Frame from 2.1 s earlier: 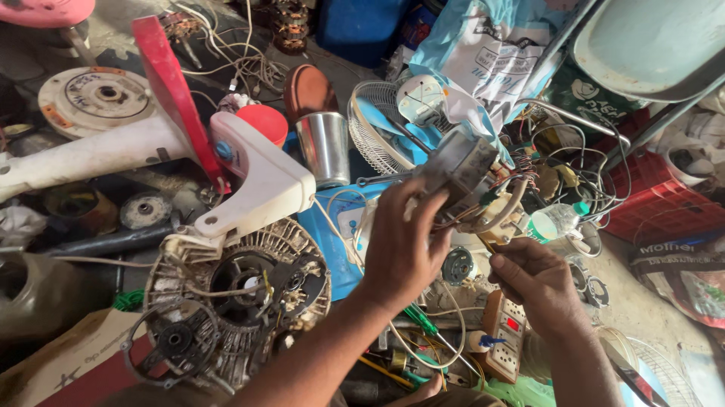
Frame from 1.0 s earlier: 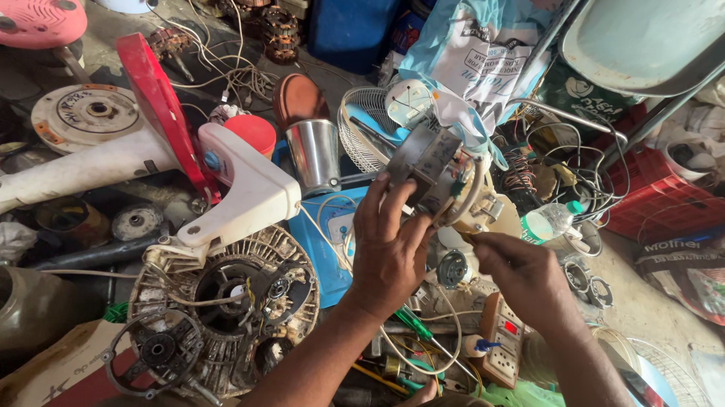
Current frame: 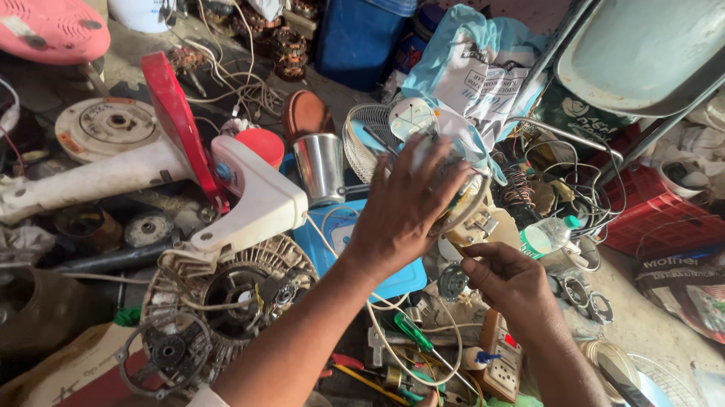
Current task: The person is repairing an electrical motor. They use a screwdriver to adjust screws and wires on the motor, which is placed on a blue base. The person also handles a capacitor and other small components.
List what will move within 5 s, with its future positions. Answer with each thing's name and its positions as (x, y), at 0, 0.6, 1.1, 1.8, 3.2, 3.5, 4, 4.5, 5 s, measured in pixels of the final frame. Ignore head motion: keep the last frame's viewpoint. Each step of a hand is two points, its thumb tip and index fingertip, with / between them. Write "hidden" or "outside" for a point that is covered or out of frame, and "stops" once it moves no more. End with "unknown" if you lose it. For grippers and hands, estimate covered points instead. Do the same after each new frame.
table fan motor with blue base: (451, 194) (455, 215) (457, 230) (456, 231) (481, 248) (482, 249) (483, 249) (498, 256) (513, 262)
yellow-handled screwdriver: (469, 258) (468, 275) (467, 286) (462, 287) (488, 314) (488, 326) (497, 334) (485, 333) (495, 316)
left hand: (430, 206)/(458, 164) (452, 249)/(468, 194) (449, 260)/(469, 206) (458, 285)/(466, 203) (496, 297)/(493, 229) (499, 298)/(494, 231) (500, 301)/(495, 231) (472, 301)/(524, 219) (491, 270)/(511, 269)
right hand: (469, 266)/(466, 256) (473, 279)/(469, 276) (467, 287)/(461, 290) (462, 297)/(461, 288) (482, 299)/(473, 294) (483, 289)/(468, 299) (486, 300)/(475, 296) (464, 334)/(461, 336) (475, 295)/(474, 289)

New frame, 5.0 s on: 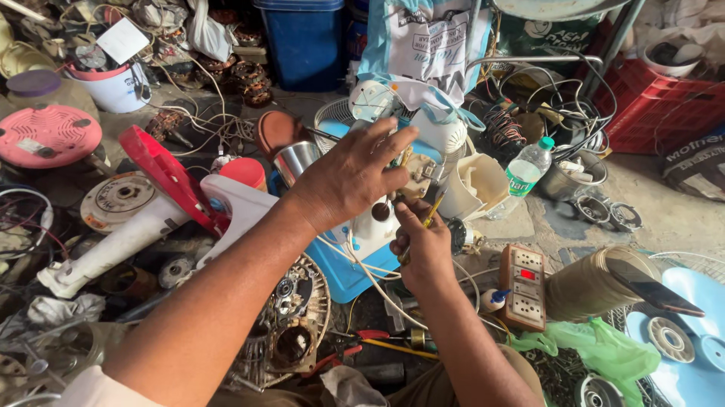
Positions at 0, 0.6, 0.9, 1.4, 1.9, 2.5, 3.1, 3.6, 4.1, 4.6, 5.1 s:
table fan motor with blue base: (399, 165) (423, 151) (415, 152) (406, 138) (401, 137) (400, 144) (400, 143) (374, 140) (379, 143) stops
yellow-handled screwdriver: (426, 220) (446, 202) (452, 209) (453, 188) (445, 187) (450, 184) (450, 184) (419, 175) (427, 181) stops
left hand: (386, 178)/(397, 170) (413, 187)/(406, 163) (410, 190)/(409, 151) (404, 177)/(392, 157) (403, 177)/(390, 158) (398, 182)/(386, 162) (398, 184)/(386, 159) (378, 177)/(356, 162) (385, 182)/(362, 165) stops
right hand: (401, 208)/(404, 205) (428, 190)/(431, 188) (458, 220)/(446, 207) (454, 201)/(456, 185) (439, 195)/(440, 178) (442, 190)/(451, 181) (441, 193)/(453, 191) (424, 179)/(426, 176) (425, 184)/(428, 185) (427, 177)/(425, 183) (426, 174)/(427, 177)

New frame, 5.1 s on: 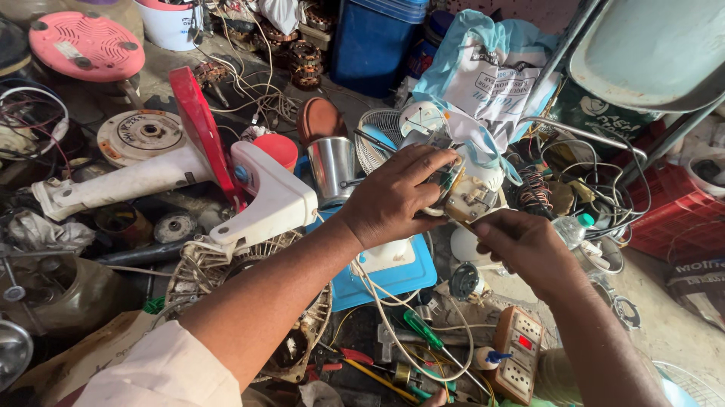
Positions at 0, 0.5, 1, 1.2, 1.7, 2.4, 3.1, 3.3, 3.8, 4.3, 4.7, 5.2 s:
table fan motor with blue base: (451, 184) (455, 185) (465, 189) (461, 194) (459, 198) (451, 197) (440, 213) (433, 219) (428, 223) (422, 229) (419, 222) (438, 233)
yellow-handled screwdriver: (476, 231) (477, 235) (481, 241) (481, 254) (478, 256) (480, 261) (465, 280) (461, 285) (451, 297) (478, 273) (459, 244) (475, 285)
left hand: (441, 223)/(426, 200) (442, 229)/(434, 203) (453, 234)/(441, 208) (447, 239)/(437, 213) (443, 240)/(433, 216) (462, 132)/(451, 129) (445, 163)/(447, 165) (437, 170)/(440, 170) (435, 177)/(435, 172) (430, 183)/(424, 176) (426, 179)/(421, 172) (478, 190)/(470, 190)
right hand: (479, 229)/(475, 231) (480, 245)/(490, 245) (489, 246)/(489, 258) (479, 256)/(482, 261) (481, 258)/(480, 264) (475, 270)/(485, 258) (459, 278)/(475, 282) (448, 276)/(461, 281) (469, 305)/(454, 307) (464, 275)/(471, 249) (461, 258)/(462, 249) (477, 295)/(475, 275)

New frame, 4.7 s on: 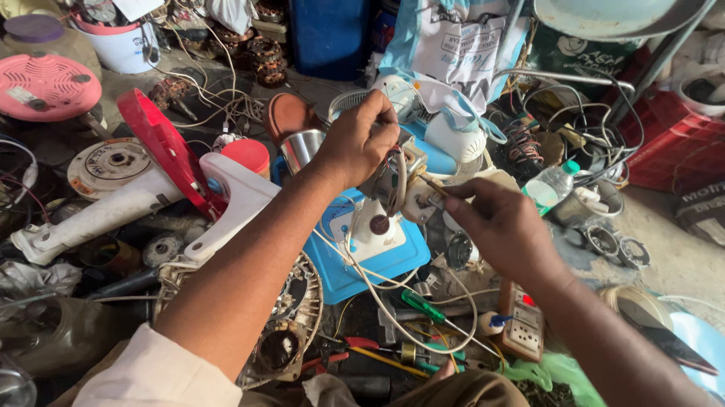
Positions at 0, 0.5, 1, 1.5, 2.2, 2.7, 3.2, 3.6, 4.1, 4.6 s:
table fan motor with blue base: (397, 177) (419, 186) (425, 199) (416, 198) (416, 199) (407, 179) (387, 169) (379, 165) stops
yellow-handled screwdriver: (442, 192) (470, 234) (456, 245) (455, 246) (448, 230) (487, 155) (448, 136) (444, 130) (440, 120) (438, 122)
left hand: (395, 129)/(389, 124) (454, 131)/(446, 134) (447, 144)/(439, 147) (439, 142)/(430, 146) (439, 143)/(426, 147) (366, 160)/(367, 138) (312, 164)/(323, 162) (307, 167)/(317, 163) (307, 172)/(310, 172) (302, 179)/(304, 175)
right hand: (445, 205)/(446, 197) (474, 244)/(470, 224) (449, 248)/(450, 230) (448, 250)/(453, 229) (448, 233)/(441, 225) (466, 162)/(484, 136) (427, 140)/(435, 143) (422, 134)/(431, 136) (420, 124)/(431, 129) (415, 128)/(431, 136)

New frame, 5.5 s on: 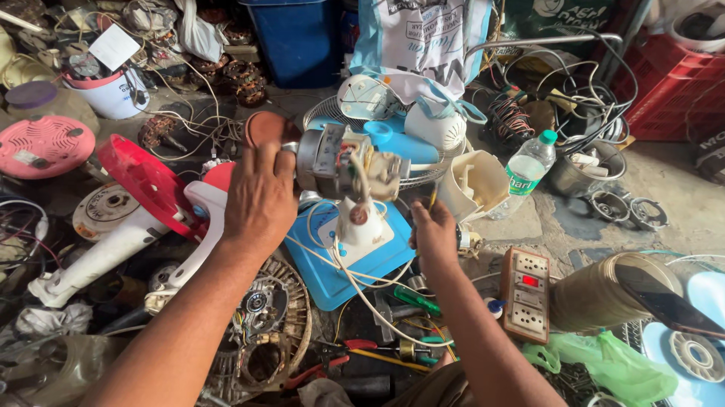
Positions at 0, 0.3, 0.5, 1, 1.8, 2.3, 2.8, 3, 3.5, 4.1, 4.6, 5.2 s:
table fan motor with blue base: (346, 165) (343, 177) (341, 164) (334, 156) (354, 162) (367, 165) (366, 165) (366, 159) (358, 150) (381, 143) (375, 158) (370, 161)
yellow-handled screwdriver: (431, 203) (419, 197) (420, 171) (409, 126) (400, 126) (395, 125) (386, 223) (389, 220) (395, 212) (403, 203) (391, 221) (385, 223)
left hand: (283, 179)/(287, 155) (282, 160)/(296, 140) (268, 157)/(279, 153) (272, 179)/(276, 158) (335, 117)/(320, 81) (346, 127)/(352, 124) (329, 127)/(336, 121) (325, 122)/(333, 117) (317, 108)/(332, 107) (352, 101)/(364, 101) (338, 121)/(351, 122) (332, 126)/(343, 125)
right hand: (415, 195)/(413, 196) (389, 195)/(406, 176) (380, 169)/(405, 147) (383, 129)/(392, 111) (435, 125)/(418, 126) (376, 118)/(357, 111) (355, 192)/(358, 176) (346, 191)/(357, 158) (349, 190)/(362, 170) (400, 162)/(388, 168) (397, 174)/(385, 184) (395, 180)/(378, 181)

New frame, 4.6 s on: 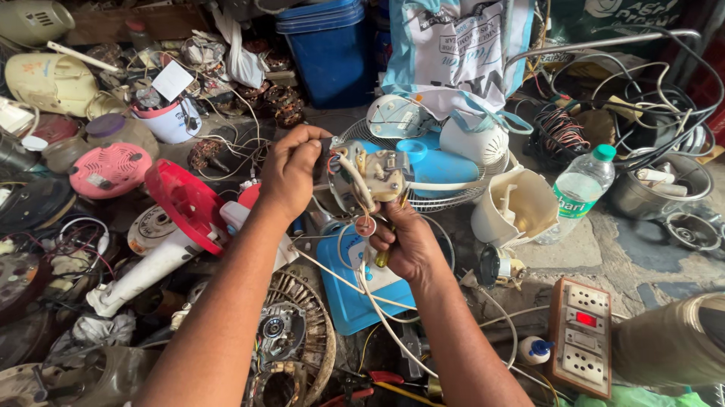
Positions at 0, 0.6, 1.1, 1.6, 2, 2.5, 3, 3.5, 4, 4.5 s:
right hand: (393, 192)/(380, 202) (392, 198)/(375, 200) (391, 205)/(385, 199) (387, 206)/(388, 198) (398, 202)/(387, 209) (390, 207)/(392, 204) (397, 202)/(388, 208) stops

